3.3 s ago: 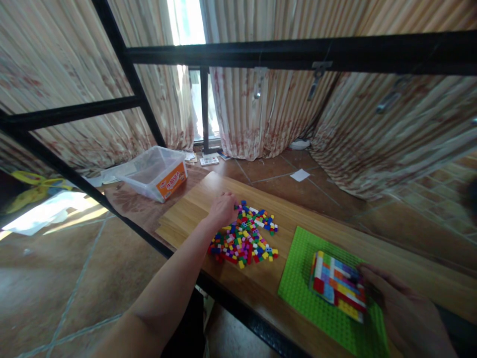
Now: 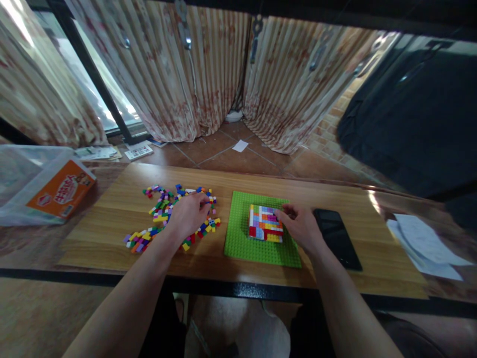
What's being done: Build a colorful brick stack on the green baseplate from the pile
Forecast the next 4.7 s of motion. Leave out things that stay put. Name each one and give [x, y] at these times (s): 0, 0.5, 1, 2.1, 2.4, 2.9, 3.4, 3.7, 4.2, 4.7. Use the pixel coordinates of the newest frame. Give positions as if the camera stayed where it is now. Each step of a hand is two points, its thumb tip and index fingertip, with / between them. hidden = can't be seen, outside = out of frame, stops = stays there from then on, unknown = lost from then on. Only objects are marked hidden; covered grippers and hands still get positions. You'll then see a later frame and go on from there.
blue brick: hidden hidden hidden [251, 224] [255, 225] [284, 209] [277, 213] stops
left hand: [208, 204]/[209, 207] [201, 202]/[203, 203] [172, 193]/[180, 188] [248, 226]/[256, 227] [252, 228]/[260, 228] [250, 226]/[255, 224] [248, 227]/[252, 229] [246, 227]/[250, 228] stops
right hand: [276, 211]/[279, 208] [270, 213]/[274, 211] [276, 212]/[276, 214] [259, 223]/[253, 221] [259, 226]/[252, 221] [285, 213]/[282, 209] [279, 217]/[275, 214] [276, 217]/[276, 214] [276, 218]/[276, 216] [276, 222]/[274, 214]

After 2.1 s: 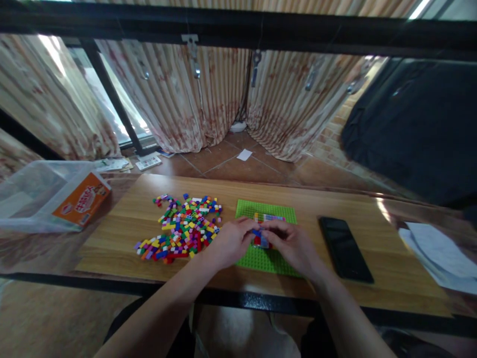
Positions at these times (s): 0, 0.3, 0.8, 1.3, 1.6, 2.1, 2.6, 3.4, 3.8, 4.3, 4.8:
blue brick: [256, 233] [260, 233] [289, 218] [282, 222] stops
left hand: [253, 234]/[261, 236] [257, 236]/[265, 237] [255, 234]/[261, 232] [253, 235]/[257, 237] [251, 235]/[255, 236] [249, 235]/[255, 235] [248, 235]/[254, 236] stops
right hand: [263, 232]/[258, 229] [264, 234]/[257, 229] [290, 222]/[287, 218] [284, 225]/[280, 222] [281, 226]/[281, 223] [281, 226]/[281, 224] [282, 230]/[279, 223] stops

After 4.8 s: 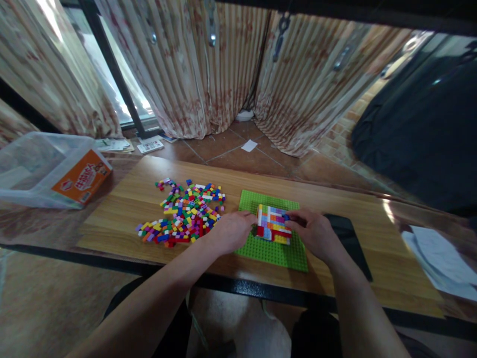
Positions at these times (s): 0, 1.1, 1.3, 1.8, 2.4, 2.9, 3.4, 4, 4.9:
small dark purple brick: hidden hidden hidden hidden hidden hidden hidden [221, 199] [255, 211]
left hand: [251, 227]/[254, 229] [249, 227]/[254, 229] [249, 227]/[254, 229] [249, 227]/[254, 229] [250, 229]/[254, 230] [245, 223]/[250, 223] [207, 200]/[214, 201] [218, 204]/[221, 208] [253, 215]/[261, 201]
right hand: [288, 222]/[284, 217] [289, 219]/[287, 218] [288, 220]/[287, 218] [287, 220]/[287, 219] [288, 221]/[286, 218] [286, 223]/[286, 220] [287, 224]/[285, 220] [289, 220]/[289, 217] [258, 216]/[255, 215]

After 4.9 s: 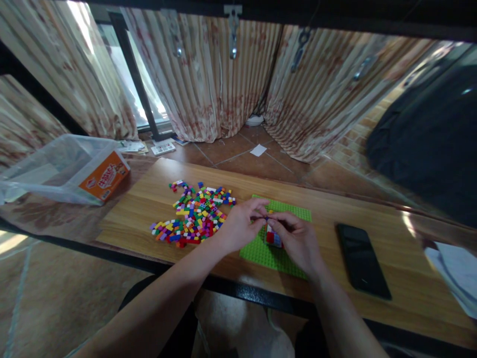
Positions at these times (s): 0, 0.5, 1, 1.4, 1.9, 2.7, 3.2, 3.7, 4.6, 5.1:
small dark purple brick: [266, 216] [298, 219] [294, 222] [294, 222] [296, 222] [295, 222] [295, 221] [296, 221] hidden hidden
left hand: [264, 221]/[273, 206] [264, 229]/[270, 225] [264, 232]/[270, 230] [263, 232]/[268, 230] [262, 232]/[267, 231] [263, 233]/[269, 233] stops
right hand: [269, 222]/[266, 220] [301, 220]/[300, 219] [297, 223]/[295, 223] [295, 223]/[296, 223] [296, 223]/[297, 222] [295, 222]/[296, 222] [295, 222]/[295, 221] [297, 220]/[295, 220] [291, 215]/[288, 220] [283, 211]/[284, 211]

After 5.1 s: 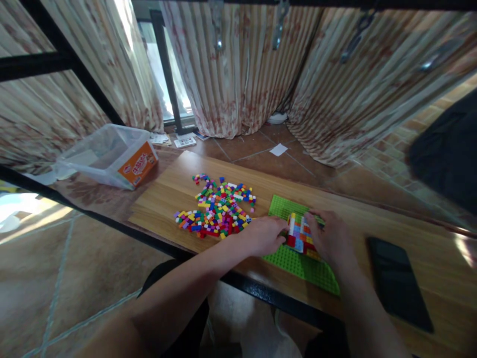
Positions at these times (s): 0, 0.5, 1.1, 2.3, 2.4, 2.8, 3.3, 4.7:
left hand: [284, 238]/[287, 236] [284, 239]/[285, 238] [284, 240]/[285, 236] [288, 230]/[282, 229] [289, 232]/[282, 226] [291, 234]/[286, 225] [285, 229]/[289, 224] [285, 235]/[289, 228]
right hand: [307, 215]/[307, 214] [291, 216]/[295, 207] [289, 217]/[294, 211] [322, 218]/[318, 217] [322, 224]/[318, 223] [314, 230]/[311, 220] [316, 223]/[308, 218] [318, 224]/[307, 221]

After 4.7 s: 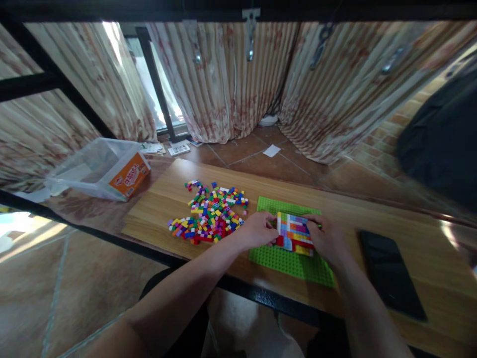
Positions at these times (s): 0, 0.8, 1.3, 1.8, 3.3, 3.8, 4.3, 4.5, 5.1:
left hand: [277, 236]/[281, 228] [279, 237]/[279, 223] [280, 232]/[278, 225] [290, 238]/[276, 224] [288, 235]/[276, 224] [288, 235]/[276, 225] stops
right hand: [309, 222]/[299, 219] [307, 221]/[300, 220] [288, 224]/[294, 218] [289, 221]/[293, 219] [299, 224]/[293, 218] [300, 226]/[293, 217] [300, 226]/[292, 217] [301, 227]/[292, 216] [305, 226]/[293, 216]

